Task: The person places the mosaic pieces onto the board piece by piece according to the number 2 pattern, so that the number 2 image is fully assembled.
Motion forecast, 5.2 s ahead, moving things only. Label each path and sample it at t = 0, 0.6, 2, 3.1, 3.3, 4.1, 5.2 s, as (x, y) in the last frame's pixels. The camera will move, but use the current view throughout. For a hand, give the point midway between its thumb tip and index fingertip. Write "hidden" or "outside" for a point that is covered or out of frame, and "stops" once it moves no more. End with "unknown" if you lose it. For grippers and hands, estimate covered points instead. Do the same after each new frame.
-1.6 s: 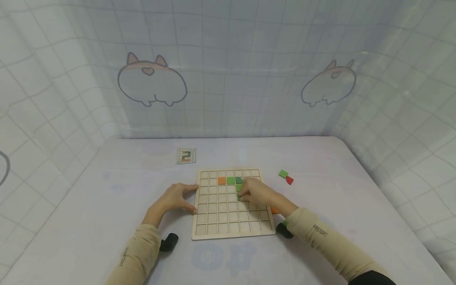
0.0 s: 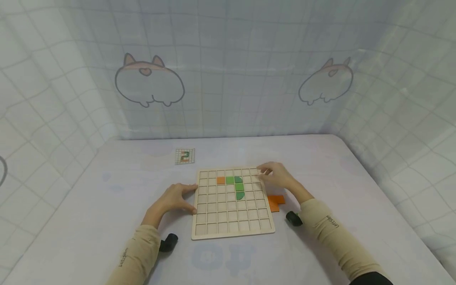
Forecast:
light green square tile: (283, 171) (284, 170) (259, 164) (228, 186) (228, 194) (231, 199) (231, 197)
right hand: (253, 174) (276, 172) (255, 166) (222, 189) (221, 197) (223, 201) (226, 200)

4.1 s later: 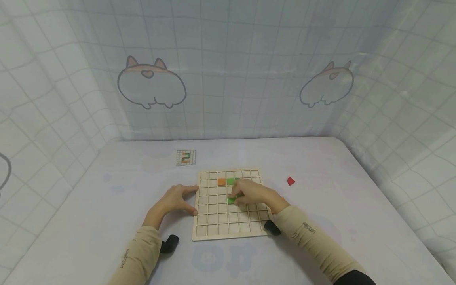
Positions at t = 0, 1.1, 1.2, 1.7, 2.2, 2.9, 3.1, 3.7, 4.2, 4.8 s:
right hand: (224, 203) (227, 201) (227, 201) (227, 202) (228, 203) (230, 202) (241, 191) (269, 197) (272, 205) (279, 201)

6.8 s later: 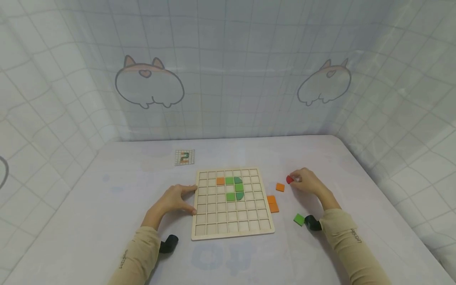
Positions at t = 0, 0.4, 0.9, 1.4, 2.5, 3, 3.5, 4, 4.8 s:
orange square tile: (271, 199) (271, 199) (272, 199) (273, 192) (273, 179) stops
orange square tile: (274, 208) (274, 208) (273, 207) (274, 198) (278, 184) stops
right hand: (287, 181) (283, 181) (265, 205) (265, 198) (273, 183) (283, 178) (284, 180) stops

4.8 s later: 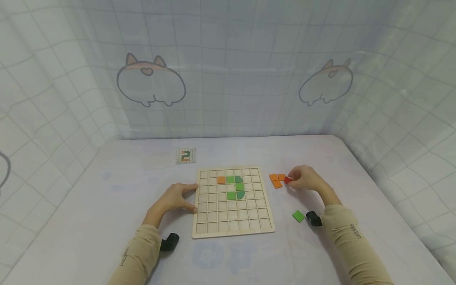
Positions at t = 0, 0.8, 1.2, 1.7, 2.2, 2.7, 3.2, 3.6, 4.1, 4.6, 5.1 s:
red quarter-circle tile: (288, 180) (255, 174) (235, 182) (224, 196) stops
right hand: (284, 183) (253, 176) (231, 184) (219, 198) (213, 201) (212, 201) (213, 199) (214, 200) (214, 201) (214, 201) (236, 179)

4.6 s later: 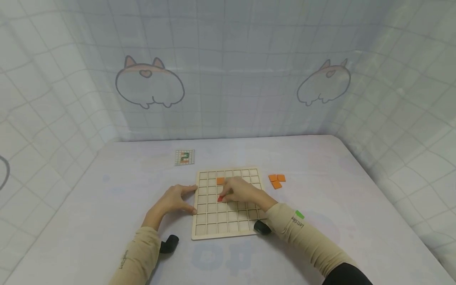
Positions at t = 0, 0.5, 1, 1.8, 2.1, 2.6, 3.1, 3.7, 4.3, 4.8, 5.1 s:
light green square tile: (300, 215) (300, 215) (300, 215) (300, 215) (298, 215) (296, 206) (295, 205) (281, 189) (257, 183) (232, 189) (225, 192)
right hand: (214, 202) (235, 179) (281, 183) (293, 204) (293, 212) (293, 209) (293, 209) (279, 193) (253, 186) (227, 191) (219, 196)

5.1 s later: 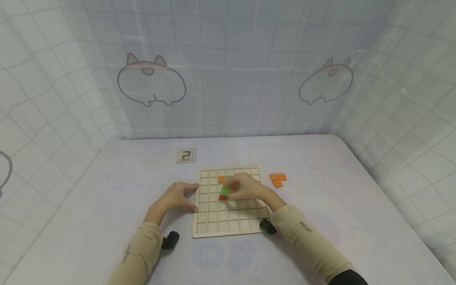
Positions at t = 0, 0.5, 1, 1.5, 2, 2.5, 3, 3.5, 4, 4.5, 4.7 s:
light green square tile: (226, 191) (218, 199) (215, 200) (217, 203) (218, 202) (222, 203) stops
right hand: (220, 194) (211, 202) (208, 203) (211, 205) (209, 204) (213, 207) (215, 209) (214, 209) (214, 207) (226, 195) (243, 183)

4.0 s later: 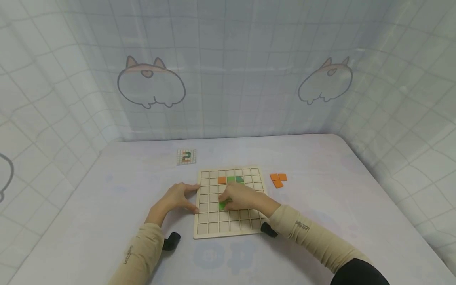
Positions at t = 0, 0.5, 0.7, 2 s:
right hand: (214, 208) (226, 196) (244, 184) (273, 189)

